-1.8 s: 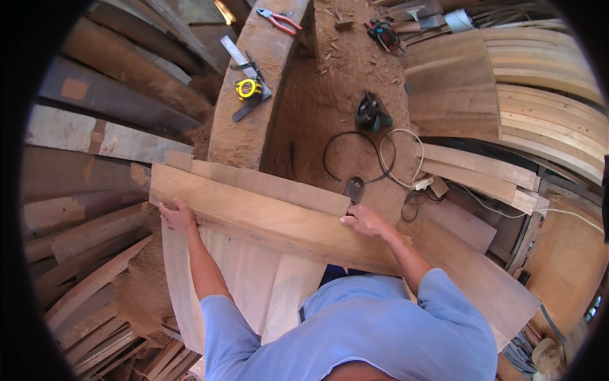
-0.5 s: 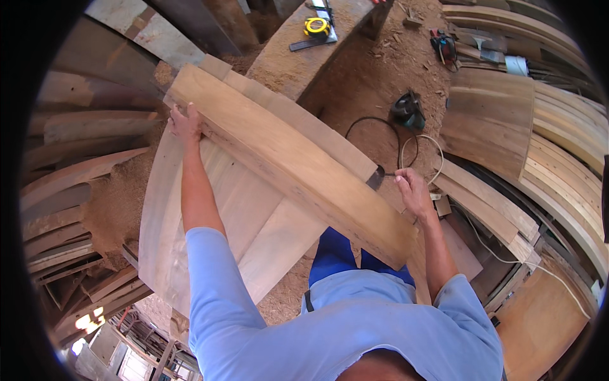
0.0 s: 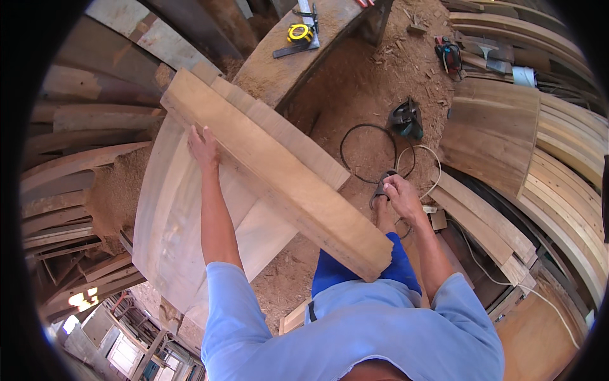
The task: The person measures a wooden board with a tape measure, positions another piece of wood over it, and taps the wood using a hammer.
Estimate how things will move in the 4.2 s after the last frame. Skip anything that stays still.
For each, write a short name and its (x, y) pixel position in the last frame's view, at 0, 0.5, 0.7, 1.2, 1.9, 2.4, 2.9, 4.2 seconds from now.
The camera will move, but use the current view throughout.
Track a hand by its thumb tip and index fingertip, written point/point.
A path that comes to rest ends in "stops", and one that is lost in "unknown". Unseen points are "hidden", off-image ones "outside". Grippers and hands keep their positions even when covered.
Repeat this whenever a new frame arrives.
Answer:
hammer with wooden handle: (313, 125) (313, 125) (313, 125) (313, 125) (314, 138) (359, 167) (406, 149) (277, 245)
long yellowish wooden plank: (278, 171) (270, 184) (266, 185) (257, 192) (242, 189) (280, 185) (285, 168) (269, 171)
left hand: (208, 127)/(192, 125) (203, 135)/(189, 129) (204, 134)/(191, 128) (198, 138)/(186, 132) (199, 138)/(189, 129) (207, 134)/(193, 127) (216, 125)/(200, 119) (215, 130)/(200, 123)
right hand: (388, 184)/(388, 181) (382, 157)/(383, 155) (368, 148)/(369, 142) (333, 126)/(331, 111) (324, 132)/(326, 123) (362, 170)/(368, 176) (408, 190)/(407, 185) (339, 196)/(343, 198)

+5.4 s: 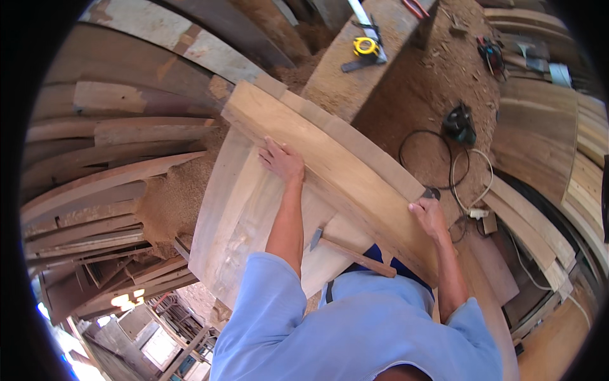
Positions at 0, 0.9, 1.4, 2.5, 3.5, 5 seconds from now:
hammer with wooden handle: (349, 254) (349, 254) (347, 246) (249, 121) (245, 118) (335, 171)
long yellowish wooden plank: (335, 171) (335, 163) (334, 159) (333, 160) (330, 159) (328, 156)
right hand: (411, 205)/(415, 209) (395, 216)/(405, 202) (354, 256)/(355, 246) (271, 130)/(257, 108) (265, 126)/(249, 108) (346, 187)/(344, 166)

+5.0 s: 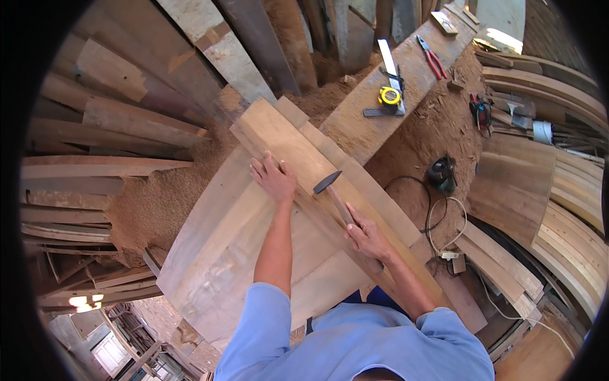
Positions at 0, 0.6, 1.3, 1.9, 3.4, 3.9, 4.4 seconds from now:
hammer with wooden handle: (342, 208) (444, 240) (411, 270) (400, 277) (400, 275) (397, 282) (398, 276)
long yellowish wooden plank: (328, 190) (352, 225) (370, 231) hidden (365, 232) stops
left hand: (281, 162)/(265, 152) (295, 204)/(272, 197) (354, 240)/(321, 234) unknown
right hand: (351, 224)/(348, 203) (432, 249)/(439, 248) (415, 282)/(414, 259) (407, 287)/(402, 267) (408, 286)/(405, 265) (403, 293)/(406, 271) (401, 286)/(399, 265)

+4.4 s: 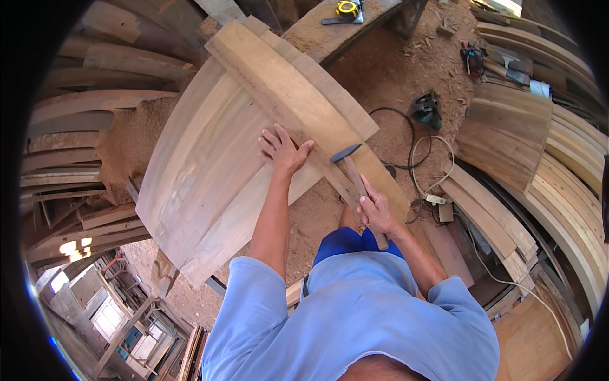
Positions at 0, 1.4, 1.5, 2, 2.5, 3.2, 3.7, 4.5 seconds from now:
hammer with wooden handle: (360, 188) (337, 195) (336, 198) (334, 198) (354, 186) (358, 183) (363, 178) (360, 189)
right hand: (362, 199)/(363, 177) (363, 216)/(346, 196) (361, 218)/(343, 201) (356, 217)/(342, 198) (363, 206)/(363, 178) (363, 196)/(364, 174) (368, 191)/(365, 168) (361, 200)/(366, 177)

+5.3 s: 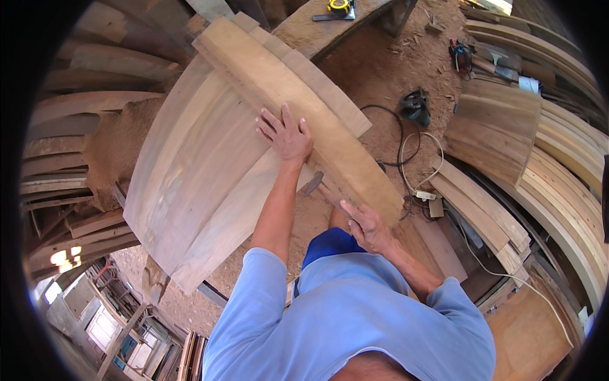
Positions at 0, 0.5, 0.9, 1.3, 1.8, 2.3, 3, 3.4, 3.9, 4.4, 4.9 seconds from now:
hammer with wooden handle: (335, 200) (327, 202) (327, 202) (327, 201) (340, 200) (341, 185) (341, 182) (345, 179) (343, 198) (331, 201) (336, 199)
right hand: (352, 221)/(346, 200) (342, 223)/(332, 205) (345, 221)/(336, 203) (345, 220)/(337, 202) (351, 220)/(349, 193) (349, 202)/(348, 176) (355, 200)/(354, 176) (352, 201)/(353, 177) (347, 212)/(347, 189) (328, 210)/(324, 206) (331, 207)/(327, 201)

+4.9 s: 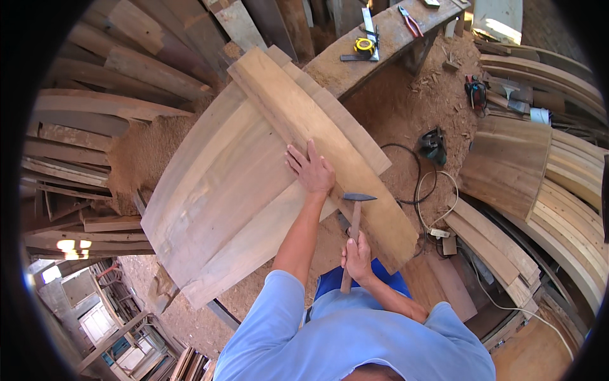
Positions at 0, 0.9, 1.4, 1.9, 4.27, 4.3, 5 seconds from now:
hammer with wooden handle: (355, 231) (310, 122) (288, 98) (296, 105) (296, 113) (303, 116) (332, 145)
right hand: (350, 239)/(346, 234) (314, 130)/(313, 116) (284, 102)/(285, 89) (302, 114)/(300, 91) (318, 130)/(309, 107) (323, 134)/(315, 111) (354, 165)/(346, 140)

